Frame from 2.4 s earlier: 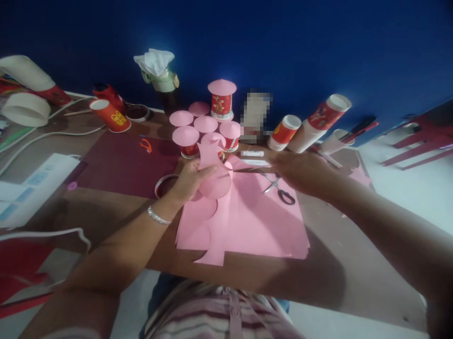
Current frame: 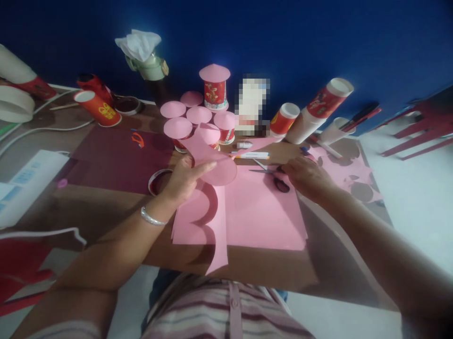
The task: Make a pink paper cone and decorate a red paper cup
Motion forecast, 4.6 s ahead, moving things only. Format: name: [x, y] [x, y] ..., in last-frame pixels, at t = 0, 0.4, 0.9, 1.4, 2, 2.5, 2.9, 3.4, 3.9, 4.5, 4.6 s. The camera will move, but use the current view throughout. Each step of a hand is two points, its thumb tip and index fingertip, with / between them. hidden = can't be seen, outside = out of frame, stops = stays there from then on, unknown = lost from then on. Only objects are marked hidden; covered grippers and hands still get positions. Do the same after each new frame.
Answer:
black-handled scissors: [275, 175] [286, 180] [273, 181] [270, 199] [251, 194] stops
pink paper circle: [220, 170] [215, 171] [214, 172] [219, 179] [223, 186] [225, 188] stops
left hand: [218, 162]/[219, 152] [215, 159]/[214, 152] [217, 160]/[215, 151] [225, 164]/[223, 161] [231, 169]/[232, 169] [232, 173]/[230, 169] [234, 173]/[231, 171] [235, 173]/[233, 171] [235, 175]/[228, 169] [234, 175]/[232, 168] [234, 175]/[232, 168]
right hand: [288, 170]/[287, 174] [294, 177]/[289, 173] [284, 184]/[282, 175] [275, 205]/[264, 196] [247, 209]/[238, 194] [246, 206]/[242, 200] [246, 205]/[245, 203] [245, 205]/[246, 204] [246, 205]/[239, 195] stops

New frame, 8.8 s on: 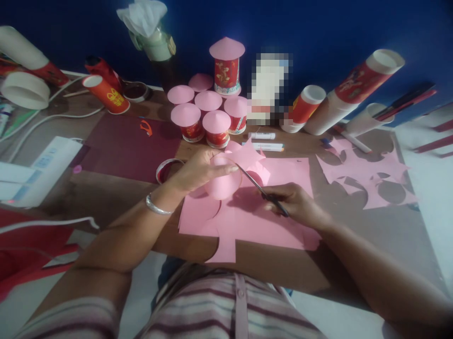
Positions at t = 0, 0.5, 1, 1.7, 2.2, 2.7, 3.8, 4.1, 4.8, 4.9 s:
left hand: [242, 167]/[238, 166] [244, 170]/[240, 170] [246, 177]/[245, 172] [243, 171]/[241, 171] [243, 177]/[243, 169] [243, 179]/[239, 174] [240, 172]/[237, 176] [241, 176]/[222, 181] [240, 172]/[236, 176] [241, 173]/[236, 177]

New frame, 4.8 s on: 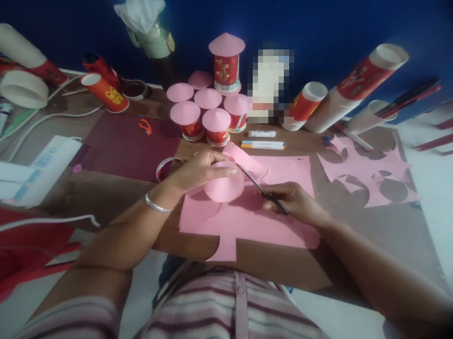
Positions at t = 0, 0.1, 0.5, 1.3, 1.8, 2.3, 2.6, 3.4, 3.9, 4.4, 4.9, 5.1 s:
pink paper circle: [224, 182] [224, 182] [222, 181] [221, 180] [221, 181] [221, 183] [222, 183] [222, 183] [221, 186] [219, 190] stops
left hand: [240, 171]/[236, 175] [241, 172]/[236, 176] [239, 169]/[235, 173] [238, 169]/[237, 173] [240, 172]/[236, 175] [240, 174]/[236, 177] [240, 174]/[238, 176] [238, 175]/[232, 177] [240, 179]/[231, 182] [238, 183]/[224, 186] [239, 185]/[227, 187] [239, 186]/[227, 188]

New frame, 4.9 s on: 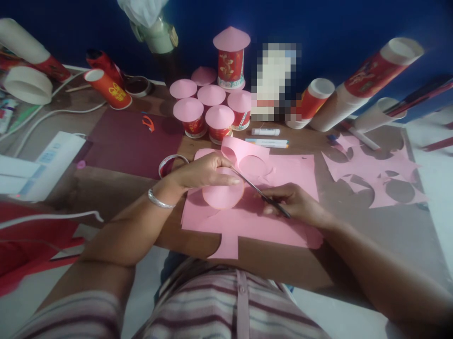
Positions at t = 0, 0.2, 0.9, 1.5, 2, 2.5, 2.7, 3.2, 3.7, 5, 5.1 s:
black-handled scissors: [263, 196] [264, 196] [263, 197] [266, 195] [270, 204] [295, 168] [280, 170] [275, 169] [263, 180] stops
pink paper circle: [223, 188] [223, 188] [223, 188] [222, 184] [228, 160] [231, 160] [239, 164] [245, 180] [235, 174] stops
left hand: [242, 183]/[230, 185] [242, 184]/[230, 186] [241, 184]/[236, 186] [241, 178]/[234, 181] [233, 147]/[226, 147] [236, 149]/[221, 152] [239, 155]/[227, 160] [255, 177]/[250, 173] [245, 163]/[242, 163] [246, 167]/[243, 168] [246, 167]/[244, 168]
right hand: [259, 212]/[247, 196] [259, 212]/[246, 198] [260, 211]/[247, 199] [261, 209]/[249, 195] [274, 222]/[266, 215] [281, 184]/[279, 171] [261, 184]/[267, 168] [259, 187]/[265, 171] [257, 194]/[251, 183] [256, 198]/[253, 192] [256, 198]/[254, 194]

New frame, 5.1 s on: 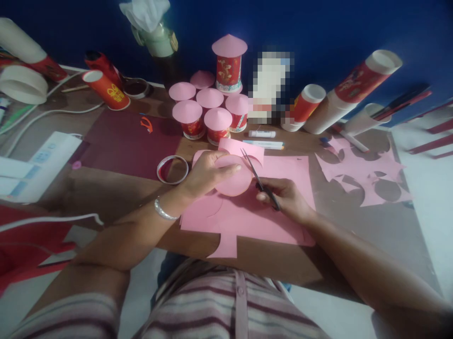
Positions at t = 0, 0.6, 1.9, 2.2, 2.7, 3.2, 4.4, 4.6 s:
black-handled scissors: [259, 182] [259, 182] [259, 185] [260, 185] [266, 175] [270, 170] [268, 174] [264, 176]
right hand: [254, 197]/[252, 193] [253, 198]/[259, 198] [255, 197]/[252, 197] [255, 198]/[249, 193] [264, 182]/[254, 179] [258, 184]/[256, 171] [262, 182]/[254, 172] [259, 188]/[251, 177]

